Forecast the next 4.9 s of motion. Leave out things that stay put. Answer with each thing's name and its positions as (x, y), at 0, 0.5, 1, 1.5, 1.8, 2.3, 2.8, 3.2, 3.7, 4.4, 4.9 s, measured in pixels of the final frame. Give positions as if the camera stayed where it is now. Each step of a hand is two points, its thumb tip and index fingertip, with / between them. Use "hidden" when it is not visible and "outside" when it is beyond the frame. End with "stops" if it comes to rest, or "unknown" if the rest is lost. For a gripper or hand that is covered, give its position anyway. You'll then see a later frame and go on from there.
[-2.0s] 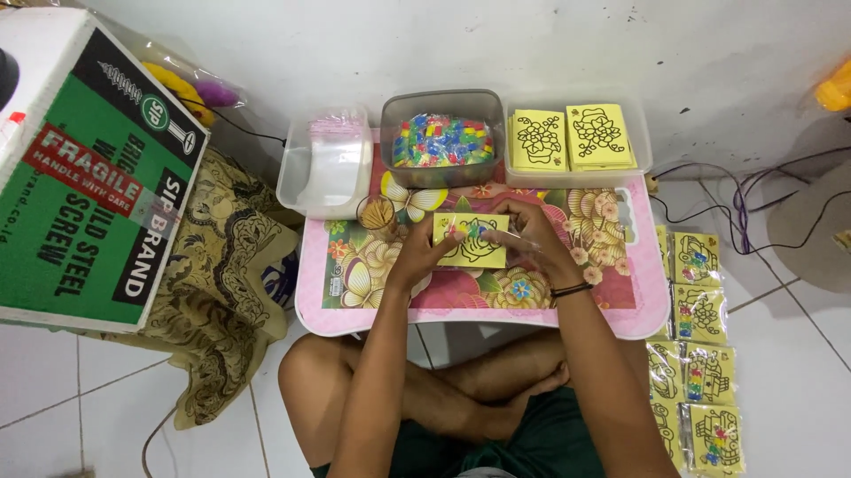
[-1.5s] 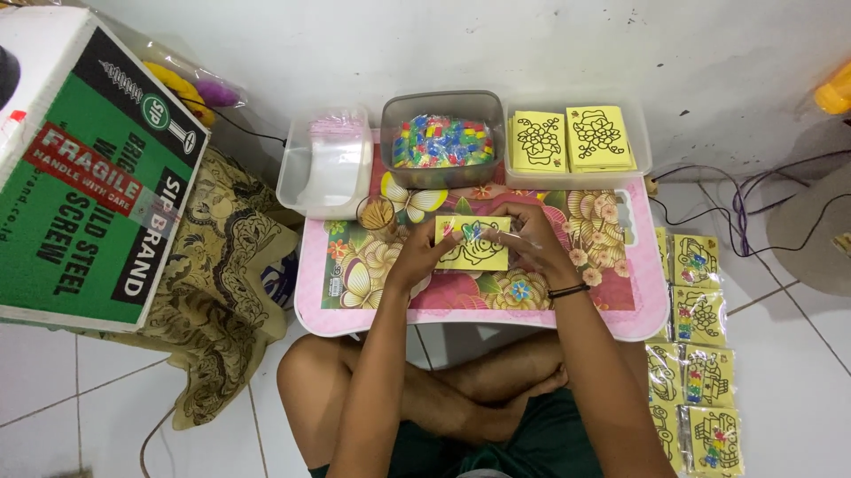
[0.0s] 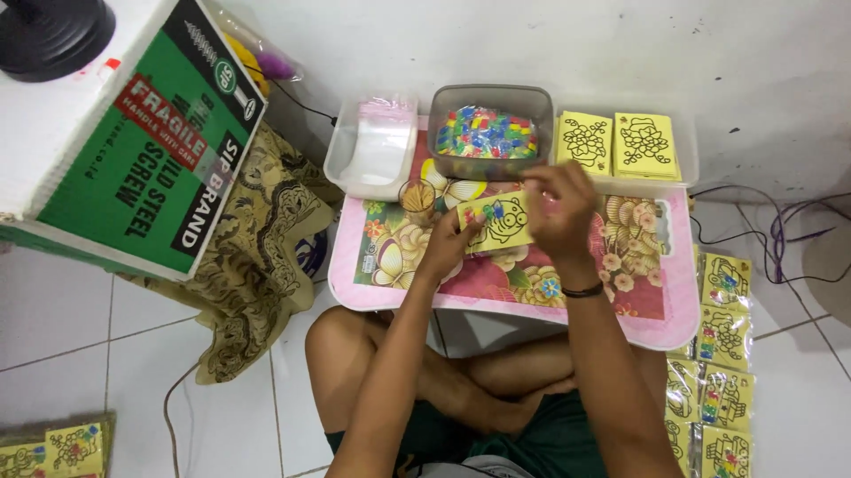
thin wooden stick: hidden hidden (457, 159) (602, 188) (602, 209) (604, 213) hidden hidden hidden (559, 225) (562, 212)
right hand: (532, 182)/(524, 175) (424, 194)/(426, 192) (451, 182)/(454, 177) (618, 179)/(617, 185) (609, 205)/(613, 210) (592, 209)/(595, 211) (590, 209)/(591, 209) (582, 225)/(588, 224) (582, 225)/(587, 226) (539, 234)/(539, 223) (548, 227)/(550, 222)

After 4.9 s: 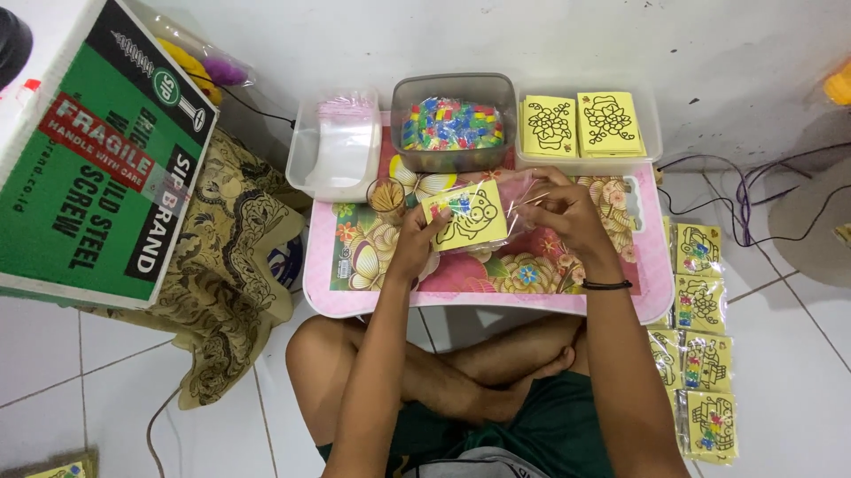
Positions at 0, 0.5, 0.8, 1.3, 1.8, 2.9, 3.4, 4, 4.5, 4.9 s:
clear bag with yellow cartoon animal card and colored packets: (467, 215) (467, 220) (462, 214) (460, 197) (478, 215) (474, 217) (478, 224) (479, 231) (487, 215) (578, 216)
left hand: (444, 212)/(450, 212) (444, 214)/(451, 213) (440, 210)/(448, 208) (435, 202)/(439, 200) (464, 221)/(463, 210) (463, 218)/(462, 213) (457, 216)/(464, 221) (461, 221)/(458, 219) (458, 214)/(457, 212) (456, 216)/(461, 216)
right hand: (520, 216)/(522, 211) (508, 225)/(507, 215) (511, 206)/(514, 198) (503, 207)/(501, 197) (507, 201)/(509, 189) (507, 205)/(509, 167) (504, 203)/(505, 191) (503, 199)/(506, 218) (509, 204)/(516, 190) (604, 209)/(617, 200)

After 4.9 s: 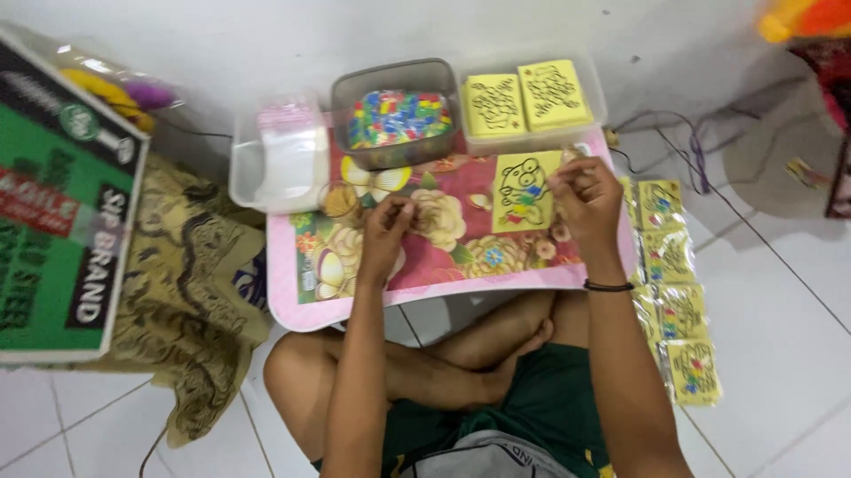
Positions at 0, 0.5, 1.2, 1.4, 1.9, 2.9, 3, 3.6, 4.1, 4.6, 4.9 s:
clear bag with yellow cartoon animal card and colored packets: (527, 190) (730, 272) (697, 307) (688, 305) (682, 305) stops
clear plastic bag: hidden hidden hidden hidden hidden hidden hidden (297, 141) (279, 143) (365, 162) (408, 217)
left hand: (411, 207)/(417, 207) (419, 201)/(421, 204) (426, 205)/(429, 207) (424, 204)/(428, 208) (426, 203)/(430, 205) (422, 208)/(426, 207) (425, 210)/(429, 209) (417, 216)/(418, 197) (419, 217)/(421, 196) (378, 196)/(409, 199) (370, 196)/(407, 215)
right hand: (552, 179)/(563, 168) (749, 257)/(755, 252) (721, 296)/(720, 294) (707, 306)/(709, 301) (680, 310)/(684, 291) (498, 139)/(495, 106) (431, 132)/(421, 104) (306, 181)/(321, 171) (287, 161)/(288, 154) (398, 160)/(393, 158) (446, 232)/(438, 229)

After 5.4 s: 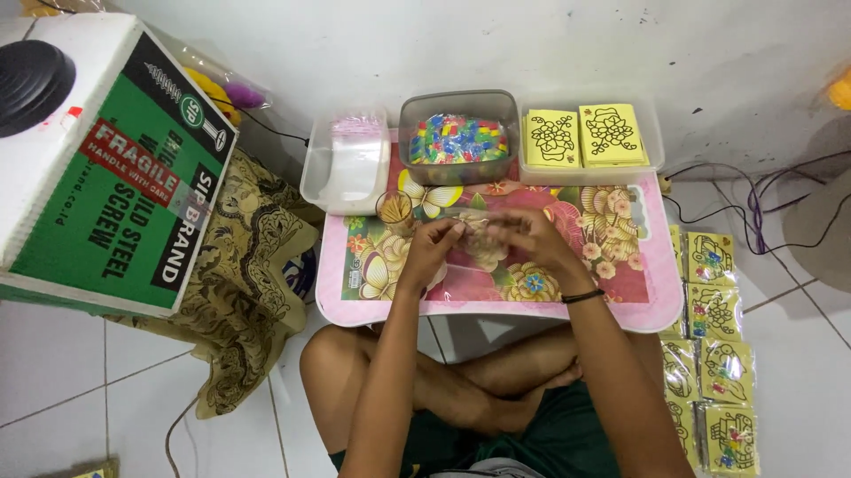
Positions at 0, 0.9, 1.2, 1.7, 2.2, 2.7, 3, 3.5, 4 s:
yellow card with flower drawing: (610, 133) (610, 133) (610, 133) (610, 133) (606, 136) (606, 134) (611, 119) (540, 175) (517, 186)
left hand: (463, 226)/(472, 230) (476, 232)/(471, 233) (478, 236)/(477, 243) (480, 237)/(479, 241) (475, 229)/(477, 243) stops
right hand: (491, 231)/(484, 214) (495, 229)/(507, 191) (497, 229)/(499, 233) (552, 193)/(546, 205) (600, 166)/(599, 136) (606, 140)/(599, 135) (643, 133)/(619, 128) (569, 188)/(571, 173) (549, 188)/(551, 175)

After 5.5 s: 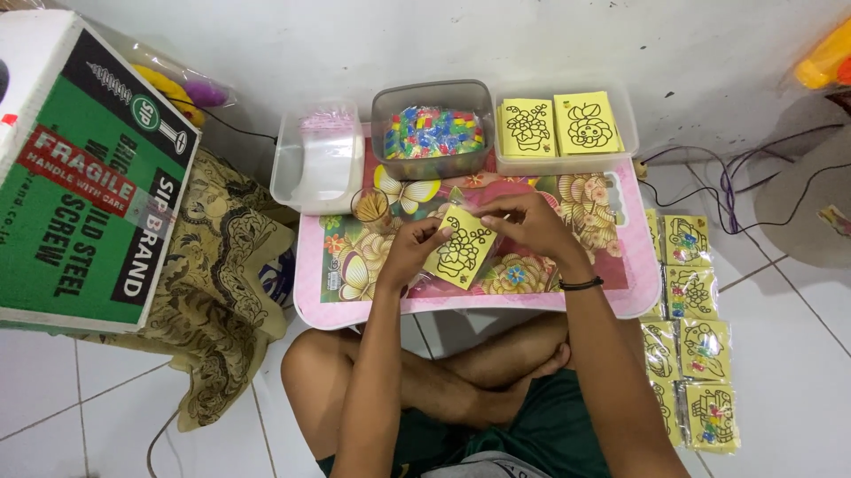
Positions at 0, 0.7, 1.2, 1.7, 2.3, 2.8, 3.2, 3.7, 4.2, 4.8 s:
clear plastic bag: (455, 252) (453, 260) (469, 220) stops
yellow card with flower drawing: (460, 246) (452, 264) (462, 227) stops
yellow card with round fruit drawing: (586, 123) (586, 123) (586, 123) (586, 123) (586, 123) (585, 118) (569, 115) (563, 109) (562, 113) (562, 118)
left hand: (454, 231)/(455, 237) (449, 226)/(456, 234) (438, 223)/(451, 220) (446, 229)/(448, 214) (446, 227)/(450, 219) stops
right hand: (484, 221)/(476, 212) (476, 234)/(467, 226) (491, 212)/(487, 198) (508, 206)/(508, 196) (549, 190)/(537, 179) (574, 148)/(595, 145) (578, 142)/(586, 114) (601, 117)/(611, 99) (594, 127)/(603, 111) (598, 132)/(597, 122)

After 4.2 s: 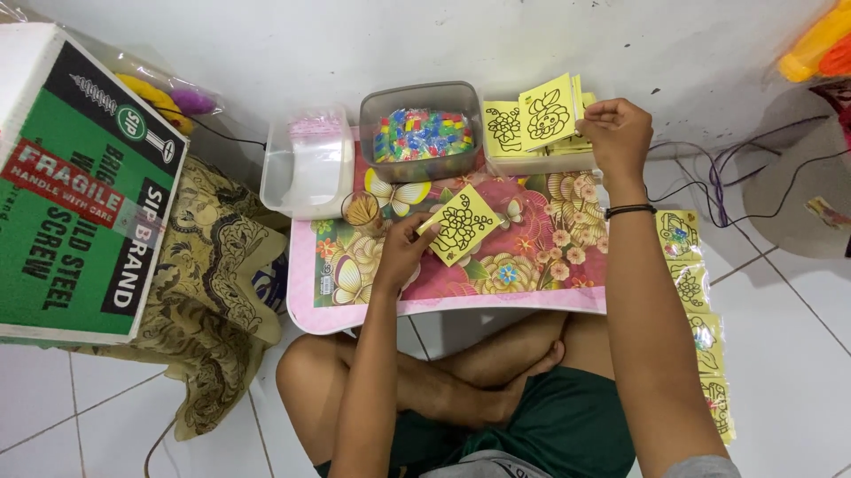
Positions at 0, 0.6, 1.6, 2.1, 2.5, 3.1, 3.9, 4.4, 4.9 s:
yellow card with vehicle drawing: hidden hidden (587, 113) (590, 117) (602, 104) (579, 117) stops
right hand: (581, 126)/(589, 110) (585, 131)/(583, 120) (592, 131)/(590, 124) (600, 130)/(601, 121) (610, 91)/(607, 78) (514, 137)/(514, 131) (535, 132)/(541, 132) (537, 128)/(546, 121) (491, 203)/(499, 189)

